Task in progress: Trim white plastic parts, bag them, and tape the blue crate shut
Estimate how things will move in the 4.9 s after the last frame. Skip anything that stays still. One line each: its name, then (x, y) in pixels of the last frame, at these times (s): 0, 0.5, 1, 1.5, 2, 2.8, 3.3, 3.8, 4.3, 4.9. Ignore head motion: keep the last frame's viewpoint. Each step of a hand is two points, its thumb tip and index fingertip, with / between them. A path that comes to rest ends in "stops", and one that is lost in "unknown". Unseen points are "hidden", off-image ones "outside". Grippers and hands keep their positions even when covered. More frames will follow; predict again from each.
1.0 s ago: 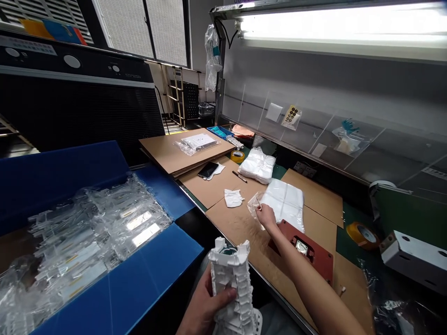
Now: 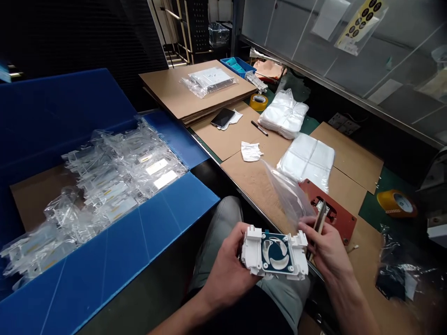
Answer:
white plastic housing with dark fan plate: (275, 255) (296, 269) (300, 274) (282, 272) (269, 259) (267, 266) (265, 267) (268, 265) (262, 262) (270, 265)
clear plastic bag: (290, 195) (357, 273) (352, 275) (330, 262) (318, 263) (310, 237) (307, 242) (290, 251) (278, 254) (278, 256)
trimming knife with pale handle: (319, 223) (386, 314) (357, 300) (332, 278) (359, 289) (315, 289) (318, 296) (292, 289) (284, 284) (302, 277)
left hand: (282, 274)/(261, 248) (300, 282)/(281, 254) (304, 289)/(286, 259) (286, 263)/(279, 242) (274, 255)/(273, 235) (276, 255)/(268, 244) (279, 257)/(269, 245) (268, 240)/(269, 247) (252, 235)/(254, 239) (268, 240)/(264, 246)
right hand: (298, 224)/(300, 224) (350, 296)/(354, 295) (332, 279)/(329, 276) (314, 266)/(308, 268) (337, 268)/(330, 267) (302, 279)/(294, 270) (298, 276)/(290, 266) (285, 284)/(276, 271) (273, 282)/(273, 281) (281, 269)/(280, 264)

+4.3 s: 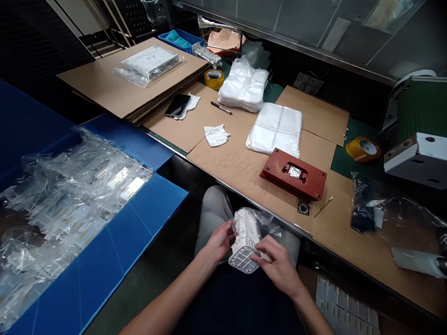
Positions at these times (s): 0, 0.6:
trimming knife with pale handle: (264, 255) (281, 242)
right hand: (253, 256)/(254, 255) (260, 242)/(262, 237)

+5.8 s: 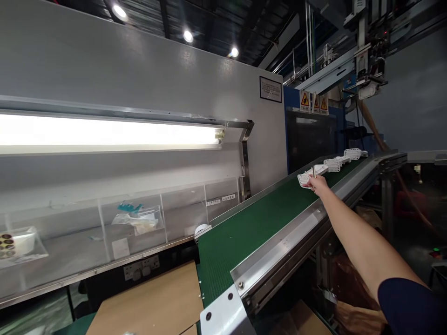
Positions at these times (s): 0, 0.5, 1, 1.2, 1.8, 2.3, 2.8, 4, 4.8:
trimming knife with pale handle: (314, 174) (297, 257) hidden hidden hidden hidden hidden hidden hidden
white plastic housing: (312, 175) (247, 232) hidden hidden hidden hidden hidden hidden hidden
right hand: (305, 174)/(306, 175) (284, 276)/(274, 245) unknown

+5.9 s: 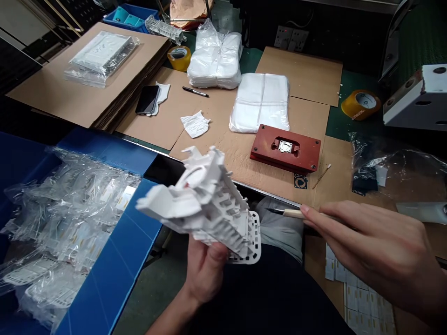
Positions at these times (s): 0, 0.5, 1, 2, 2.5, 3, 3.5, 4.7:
trimming knife with pale handle: (297, 214) (308, 203) (295, 217) (276, 231) (292, 210) (293, 211) hidden hidden
white plastic housing: (206, 207) (226, 211) (256, 219) (261, 228) (247, 219) (215, 211) (215, 202) (214, 203)
left hand: (216, 236)/(212, 203) (195, 195)/(231, 184) (234, 194)/(269, 197) (242, 201)/(277, 205) (227, 205)/(253, 196) (224, 203)/(210, 188) (236, 209)/(208, 182) (239, 212)/(209, 184)
right hand: (324, 231)/(305, 215) (315, 209)/(304, 205) (306, 220)/(283, 209) (278, 301)/(250, 265) (286, 232)/(268, 216) (290, 216)/(286, 206) (273, 231)/(279, 203) (269, 240)/(277, 211)

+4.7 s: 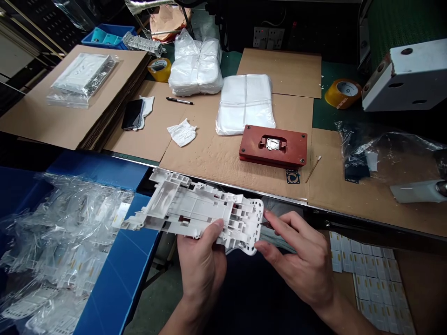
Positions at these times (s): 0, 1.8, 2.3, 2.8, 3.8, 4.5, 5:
trimming knife with pale handle: hidden (335, 172) (317, 170) (322, 174) (329, 195) (396, 271) (349, 269)
white plastic housing: (199, 212) hidden hidden (254, 274) (248, 242) hidden hidden
right hand: (258, 243)/(264, 212) (287, 217)/(272, 192) (277, 224)/(264, 200) (281, 228)/(279, 210) (312, 188)/(310, 196) (404, 242)/(391, 247) (367, 246)/(366, 245)

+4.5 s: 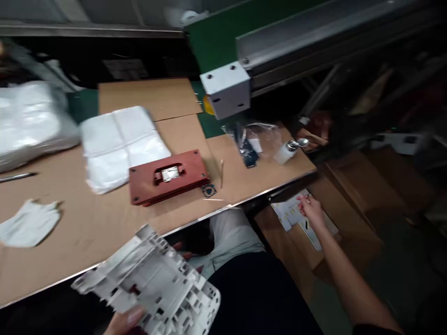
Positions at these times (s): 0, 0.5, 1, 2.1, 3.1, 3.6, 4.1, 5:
trimming knife with pale handle: (307, 217) (292, 232) (303, 251) (219, 277) (209, 269) (211, 283) (220, 284) (220, 285)
white plastic housing: hidden hidden (182, 272) (176, 305) (183, 317) (188, 300) (198, 297) (199, 299)
grey insert plate with yellow stripes: hidden hidden (299, 221) (181, 287) (178, 296) (185, 289) (196, 286) (196, 288)
right hand: (299, 194)/(298, 202) (292, 207)/(292, 206) (299, 226)/(301, 230) (190, 284)/(201, 261) (183, 298)/(187, 263) (192, 303)/(190, 276) (207, 298)/(198, 278) (207, 299)/(201, 284)

